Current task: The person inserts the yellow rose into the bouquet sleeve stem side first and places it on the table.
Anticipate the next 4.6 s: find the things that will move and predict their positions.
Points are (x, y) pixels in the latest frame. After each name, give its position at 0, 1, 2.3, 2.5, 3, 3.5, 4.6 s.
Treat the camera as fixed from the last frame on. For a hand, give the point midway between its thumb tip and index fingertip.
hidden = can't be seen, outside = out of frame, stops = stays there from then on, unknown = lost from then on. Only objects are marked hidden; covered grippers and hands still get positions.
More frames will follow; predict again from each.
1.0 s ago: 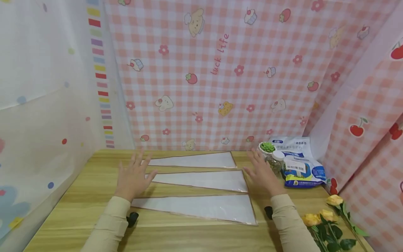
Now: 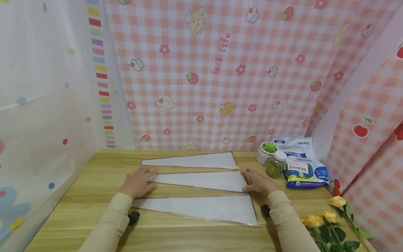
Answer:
white tapered bouquet sleeve: (198, 181) (199, 180) (198, 178) (196, 178) (196, 178) (198, 177) (181, 184)
left hand: (159, 175) (157, 178) (157, 178) (157, 178) (157, 178) (156, 178) (229, 181)
right hand: (238, 178) (240, 174) (236, 163) (236, 167) (233, 172) (231, 173) (225, 174)

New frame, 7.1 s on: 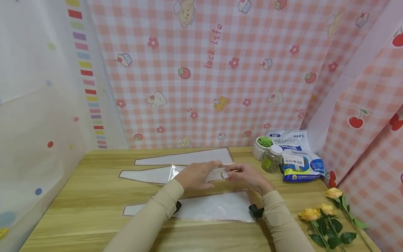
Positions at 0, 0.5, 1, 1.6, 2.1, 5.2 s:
white tapered bouquet sleeve: (171, 174) (169, 177) (169, 177) (169, 178) (166, 179) (162, 179)
left hand: (218, 173) (220, 179) (221, 180) (215, 173) (212, 175) (210, 177)
right hand: (224, 170) (223, 171) (224, 171) (229, 169) (250, 166) unknown

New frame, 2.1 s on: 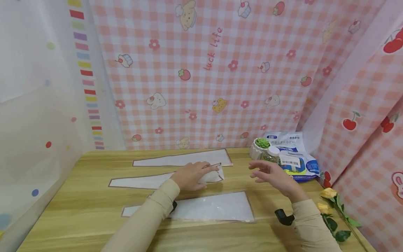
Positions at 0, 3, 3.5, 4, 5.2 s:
yellow rose: (344, 215) (344, 215) (344, 200) (344, 188) (347, 154)

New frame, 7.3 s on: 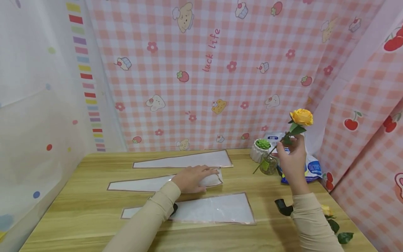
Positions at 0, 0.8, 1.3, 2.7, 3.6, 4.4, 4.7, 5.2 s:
yellow rose: (285, 139) (273, 142) (268, 144) (255, 149) (250, 161) (244, 166) (242, 167) (241, 169)
right hand: (277, 136) (264, 140) (260, 142) (250, 146) (246, 156) (238, 162) (236, 164) (232, 167)

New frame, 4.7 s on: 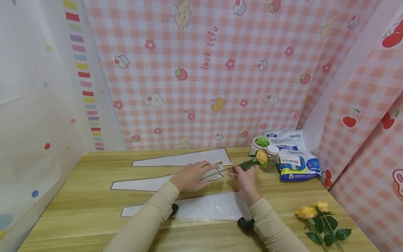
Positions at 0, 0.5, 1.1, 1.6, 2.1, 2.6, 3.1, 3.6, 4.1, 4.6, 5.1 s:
yellow rose: (241, 165) (240, 167) (238, 165) (237, 162) (236, 163) (235, 163) (232, 163) (230, 162) (228, 163) (225, 164) (221, 165)
right hand: (235, 162) (231, 165) (230, 164) (231, 162) (237, 162) (255, 156) (253, 155) (251, 153) (248, 154) (243, 155) (239, 156)

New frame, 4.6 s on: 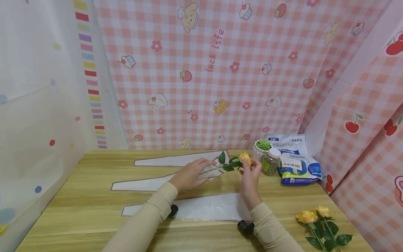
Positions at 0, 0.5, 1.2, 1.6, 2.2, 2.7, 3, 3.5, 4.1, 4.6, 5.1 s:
yellow rose: (227, 165) (223, 167) (220, 167) (217, 167) (214, 168) (212, 169) (210, 169) (208, 171) (207, 171) stops
right hand: (245, 157) (241, 158) (236, 159) (234, 159) (231, 160) (229, 161) (228, 161) stops

